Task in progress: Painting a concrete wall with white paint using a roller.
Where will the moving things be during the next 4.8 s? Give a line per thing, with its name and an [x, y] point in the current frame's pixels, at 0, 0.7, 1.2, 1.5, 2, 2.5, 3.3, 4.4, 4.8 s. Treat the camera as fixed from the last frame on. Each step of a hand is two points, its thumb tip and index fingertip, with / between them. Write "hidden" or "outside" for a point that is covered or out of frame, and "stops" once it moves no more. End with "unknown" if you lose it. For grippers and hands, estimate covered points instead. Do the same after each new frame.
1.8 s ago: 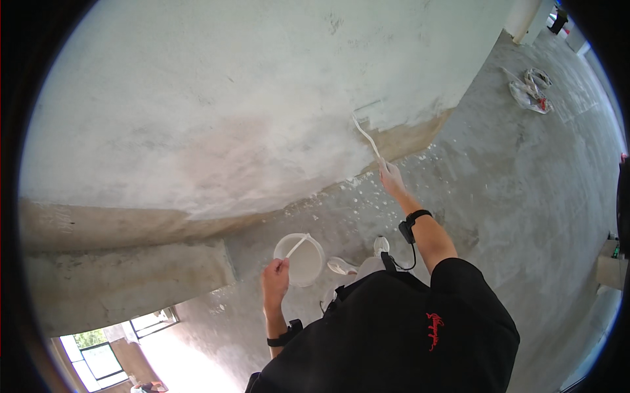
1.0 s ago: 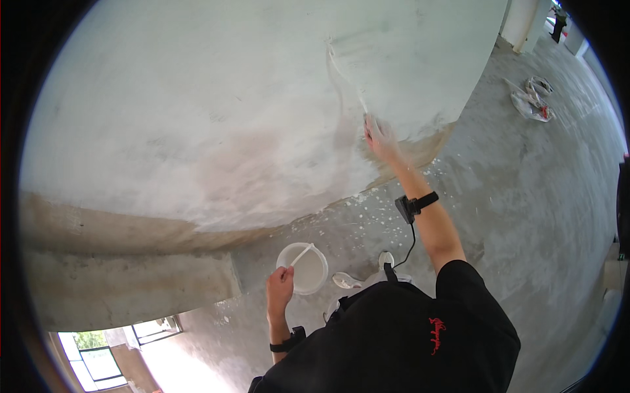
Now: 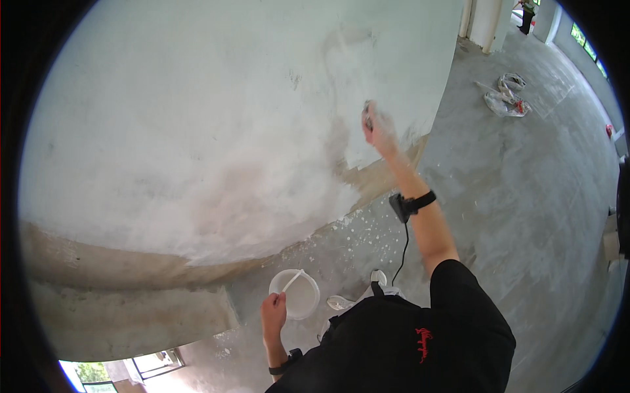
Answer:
small white paint roller: [354, 71] [375, 132] [381, 82] [382, 132] [374, 78] [386, 150] [507, 278] [409, 257] [411, 263]
white plastic paint bucket: [294, 294] [298, 291] [301, 288] [301, 289] [303, 286] [299, 289] [300, 283] [327, 285] [371, 258]
left hand: [283, 294]/[280, 301] [287, 291]/[283, 299] [291, 288]/[286, 296] [291, 288]/[287, 295] [291, 287]/[286, 296] [288, 290]/[283, 299] [294, 283]/[289, 287] [309, 273]/[306, 279] [359, 250]/[357, 259]
right hand: [371, 103]/[366, 124] [390, 156]/[388, 175] [397, 114]/[395, 135] [398, 154]/[398, 173] [390, 111]/[389, 134] [397, 166]/[397, 184] [510, 301]/[503, 316] [443, 279]/[449, 271] [447, 271]/[452, 262]

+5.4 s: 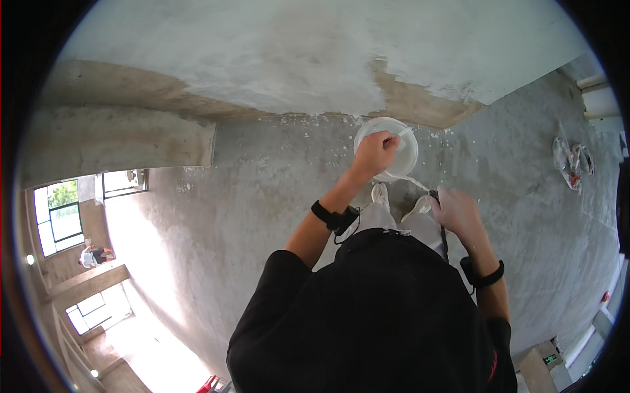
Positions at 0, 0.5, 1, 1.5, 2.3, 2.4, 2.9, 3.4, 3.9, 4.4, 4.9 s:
small white paint roller: [408, 179] [416, 167] [415, 162] [419, 168] [421, 167] [419, 167] [419, 140] [420, 112] [430, 109] [438, 112] [430, 84]
white plastic paint bucket: [387, 148] [396, 142] [401, 140] [393, 134] [388, 138] [385, 138] [348, 155] [291, 165] [262, 167] [258, 153] [283, 150]
left hand: [398, 138]/[389, 145] [401, 131]/[393, 139] [405, 126]/[397, 136] [394, 118]/[388, 130] [388, 124]/[380, 134] [381, 124]/[375, 134] [326, 138]/[329, 150] [285, 152]/[288, 161] [251, 158]/[253, 166] [247, 144]/[247, 152] [274, 143]/[274, 149]
right hand: [432, 199]/[444, 200] [428, 180]/[434, 180] [434, 177]/[440, 178] [443, 192]/[451, 193] [444, 196]/[452, 200] [444, 193]/[451, 196] [435, 168]/[438, 171] [426, 141]/[431, 144] [427, 130]/[437, 136] [438, 110]/[439, 115] [419, 114]/[421, 117]

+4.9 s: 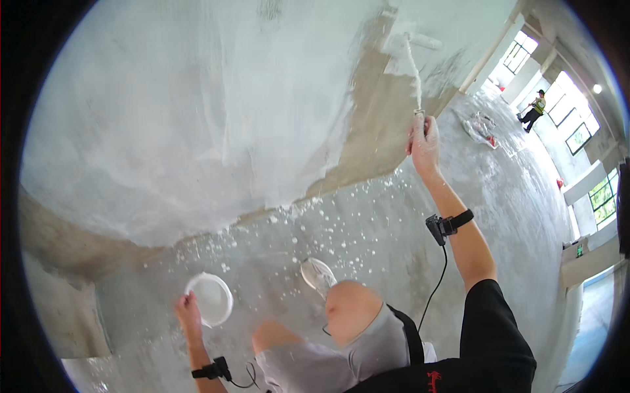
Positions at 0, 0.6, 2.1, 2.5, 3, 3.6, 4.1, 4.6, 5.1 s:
small white paint roller: [416, 74] [382, 36] [373, 111] [378, 26] [355, 94] [372, 35] [353, 124] [381, 20] [361, 120]
left hand: [190, 293]/[194, 303] [202, 292]/[204, 298] [206, 291]/[206, 296] [207, 289]/[207, 295] [208, 290]/[208, 296] [211, 290]/[212, 294] [213, 294]/[215, 298] [206, 297]/[209, 304] [209, 298]/[208, 306]
right hand: [417, 117]/[413, 126] [382, 71]/[375, 86] [379, 140]/[376, 153] [380, 61]/[376, 81] [360, 129]/[358, 143] [372, 75]/[366, 91] [358, 153]/[357, 162] [383, 53]/[374, 75] [369, 147]/[364, 164]

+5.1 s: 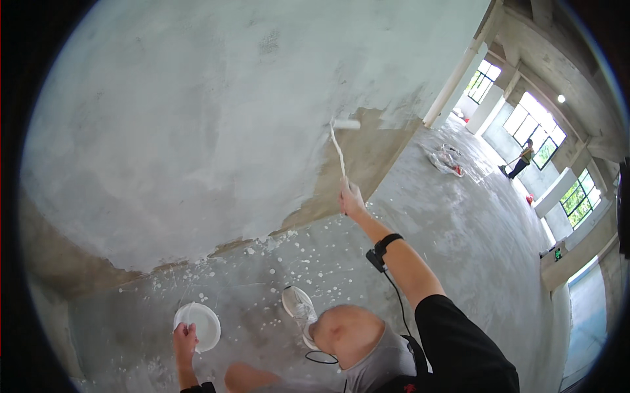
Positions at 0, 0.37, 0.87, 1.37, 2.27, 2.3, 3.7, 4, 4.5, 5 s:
small white paint roller: [339, 151] [350, 118] [364, 90] [352, 125] [327, 120] [331, 111] [356, 80] [331, 151] [299, 207] [236, 116]
right hand: [346, 175]/[342, 192] [358, 145]/[353, 165] [367, 119]/[362, 138] [355, 153]/[352, 168] [333, 154]/[331, 167] [335, 144]/[332, 158] [359, 111]/[355, 128] [336, 179]/[334, 194] [310, 236]/[312, 245] [243, 157]/[243, 170]

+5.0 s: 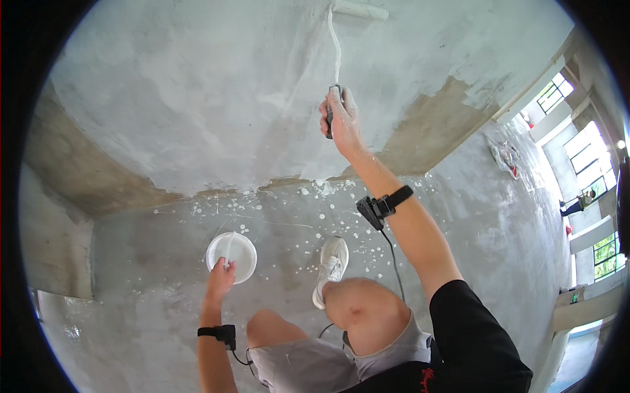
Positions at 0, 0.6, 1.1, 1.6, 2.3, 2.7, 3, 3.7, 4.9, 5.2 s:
small white paint roller: [337, 47] [313, 158] [314, 58] [314, 30] [305, 168] [282, 105] [292, 159] [271, 83] [303, 68] [297, 148]
white plastic paint bucket: [231, 257] [231, 260] [231, 259] [231, 260] [230, 264] [218, 288] stops
left hand: [234, 263]/[229, 266] [227, 265]/[225, 270] [230, 262]/[228, 269] [229, 262]/[229, 270] [223, 266]/[223, 274] [209, 288]/[211, 296] [208, 295]/[211, 302] [211, 293]/[214, 298] stops
right hand: [336, 89]/[332, 102] [319, 188]/[317, 200] [318, 98]/[311, 116] [316, 70]/[310, 93] [315, 197]/[315, 211] [290, 142]/[289, 156] [298, 187]/[299, 200] [276, 122]/[275, 141] [305, 108]/[298, 128] [305, 176]/[301, 192]

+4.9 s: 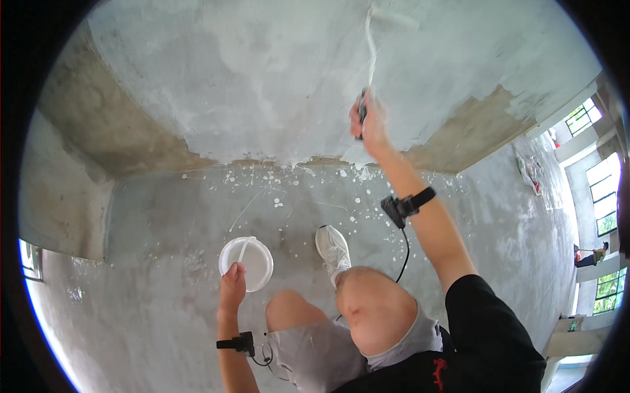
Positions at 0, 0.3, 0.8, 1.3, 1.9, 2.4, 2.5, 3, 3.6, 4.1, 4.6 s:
small white paint roller: [372, 51] [349, 128] [405, 85] [394, 99] [406, 37] [386, 60] [383, 91] [429, 30] [399, 74] [387, 101] outside
right hand: [370, 89]/[360, 107] [353, 157]/[346, 172] [404, 116]/[392, 132] [394, 131]/[384, 148] [410, 73]/[401, 94] [391, 94]/[381, 116] [386, 126]/[379, 144] [429, 62]/[417, 80] [398, 107]/[388, 124] [385, 130]/[377, 144] outside/[434, 7]

